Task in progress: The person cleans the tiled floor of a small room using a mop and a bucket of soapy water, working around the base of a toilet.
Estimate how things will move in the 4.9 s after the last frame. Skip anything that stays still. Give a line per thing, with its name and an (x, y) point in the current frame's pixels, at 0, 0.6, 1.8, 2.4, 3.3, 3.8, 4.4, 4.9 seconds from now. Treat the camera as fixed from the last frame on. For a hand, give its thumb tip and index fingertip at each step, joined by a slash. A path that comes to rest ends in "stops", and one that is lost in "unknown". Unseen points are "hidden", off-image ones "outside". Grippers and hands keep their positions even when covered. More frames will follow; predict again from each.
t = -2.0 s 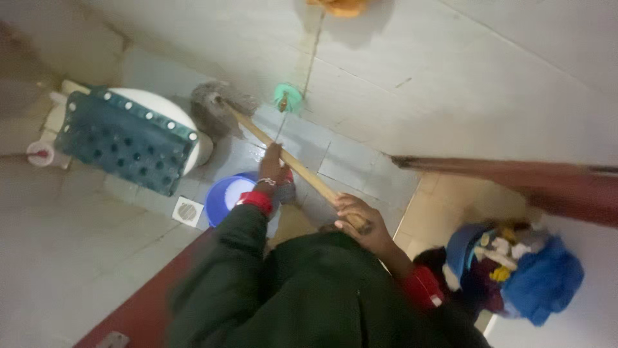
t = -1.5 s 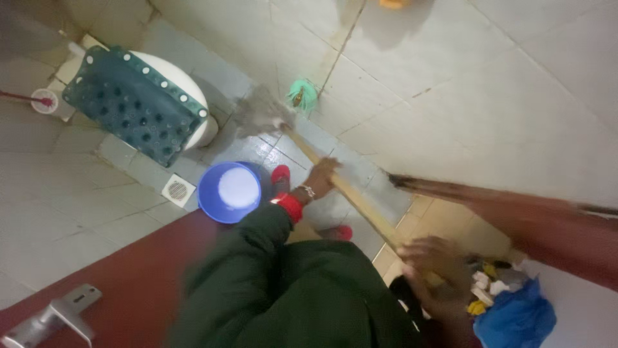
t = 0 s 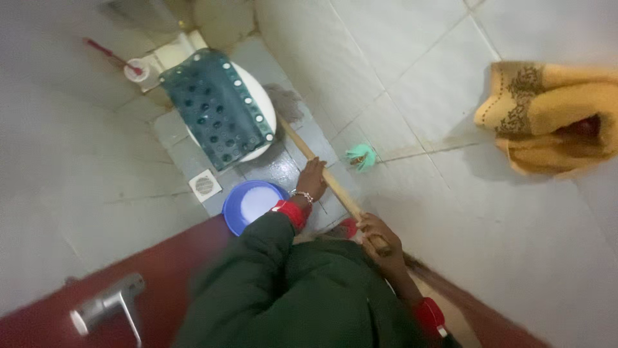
wooden-handled string mop: (313, 159) (362, 179) (277, 75) (328, 105) (292, 64) (296, 68) (335, 105) (301, 74)
left hand: (323, 180)/(324, 161) (375, 190)/(377, 184) (301, 109)/(295, 89) (349, 132)/(349, 127) (307, 93)/(312, 88) (315, 101)/(317, 91) (354, 132)/(354, 128) (316, 102)/(318, 95)
right hand: (361, 240)/(364, 235) (454, 264)/(459, 265) (331, 145)/(332, 133) (398, 128)/(406, 132) (346, 114)/(355, 112) (361, 129)/(365, 122) (413, 131)/(427, 140) (366, 125)/(368, 124)

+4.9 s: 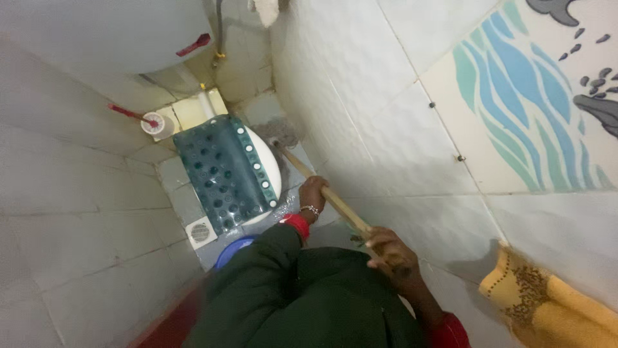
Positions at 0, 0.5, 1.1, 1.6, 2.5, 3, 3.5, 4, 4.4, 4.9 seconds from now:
wooden-handled string mop: (311, 177) (292, 167) (328, 207) (333, 206) (298, 163) (328, 200) (333, 212) (302, 169) (291, 167) (324, 197)
left hand: (322, 190)/(325, 185) (312, 196)/(315, 180) (341, 214)/(342, 211) (343, 209)/(343, 208) (327, 199)/(330, 193) (340, 207)/(339, 207) (346, 221)/(348, 216) (318, 185)/(322, 181) (317, 193)/(321, 188) (334, 203)/(337, 199)
right hand: (372, 261)/(374, 259) (331, 246)/(335, 234) (401, 304)/(404, 299) (393, 293)/(404, 293) (341, 247)/(345, 234) (403, 300)/(410, 291) (419, 288)/(428, 296) (352, 243)/(359, 241) (332, 242)/(336, 231) (391, 291)/(396, 289)

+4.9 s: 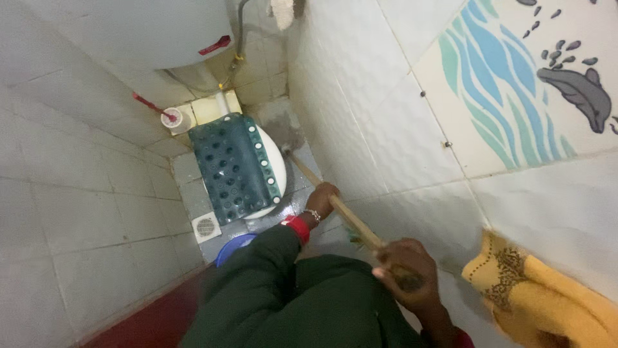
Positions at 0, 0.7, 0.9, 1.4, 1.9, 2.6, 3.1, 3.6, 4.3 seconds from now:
wooden-handled string mop: (322, 186) (318, 182) (303, 163) (292, 156) (324, 189) (316, 174) (293, 156) (312, 185) (332, 217)
left hand: (334, 199)/(337, 194) (328, 192)/(331, 189) (310, 177)/(317, 173) (314, 194)/(319, 179) (344, 208)/(344, 204) (332, 194)/(332, 194) (320, 193)/(322, 185) (333, 212)/(333, 205) (346, 233)/(346, 228)
right hand: (374, 269)/(379, 266) (373, 250)/(378, 255) (347, 237)/(352, 241) (325, 232)/(331, 222) (386, 276)/(390, 275) (372, 252)/(372, 253) (328, 227)/(333, 220) (350, 272)/(356, 260) (399, 292)/(411, 302)

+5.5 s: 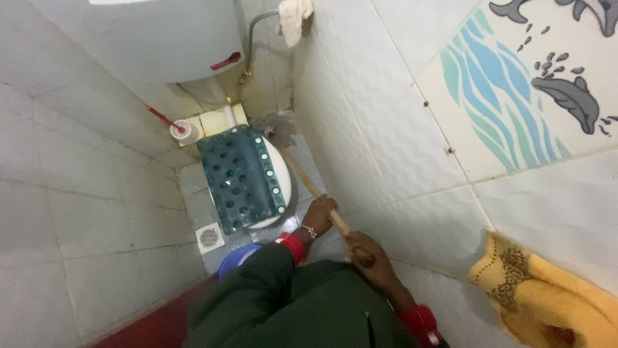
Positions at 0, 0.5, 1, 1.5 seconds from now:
wooden-handled string mop: (306, 181) (341, 217) (338, 205) (315, 165)
left hand: (332, 218)/(336, 206) (362, 238)/(362, 233) (348, 221)/(350, 219) (331, 194)/(336, 186)
right hand: (346, 258)/(349, 249) (415, 301)/(421, 300) (386, 277)/(397, 282) (344, 237)/(349, 230)

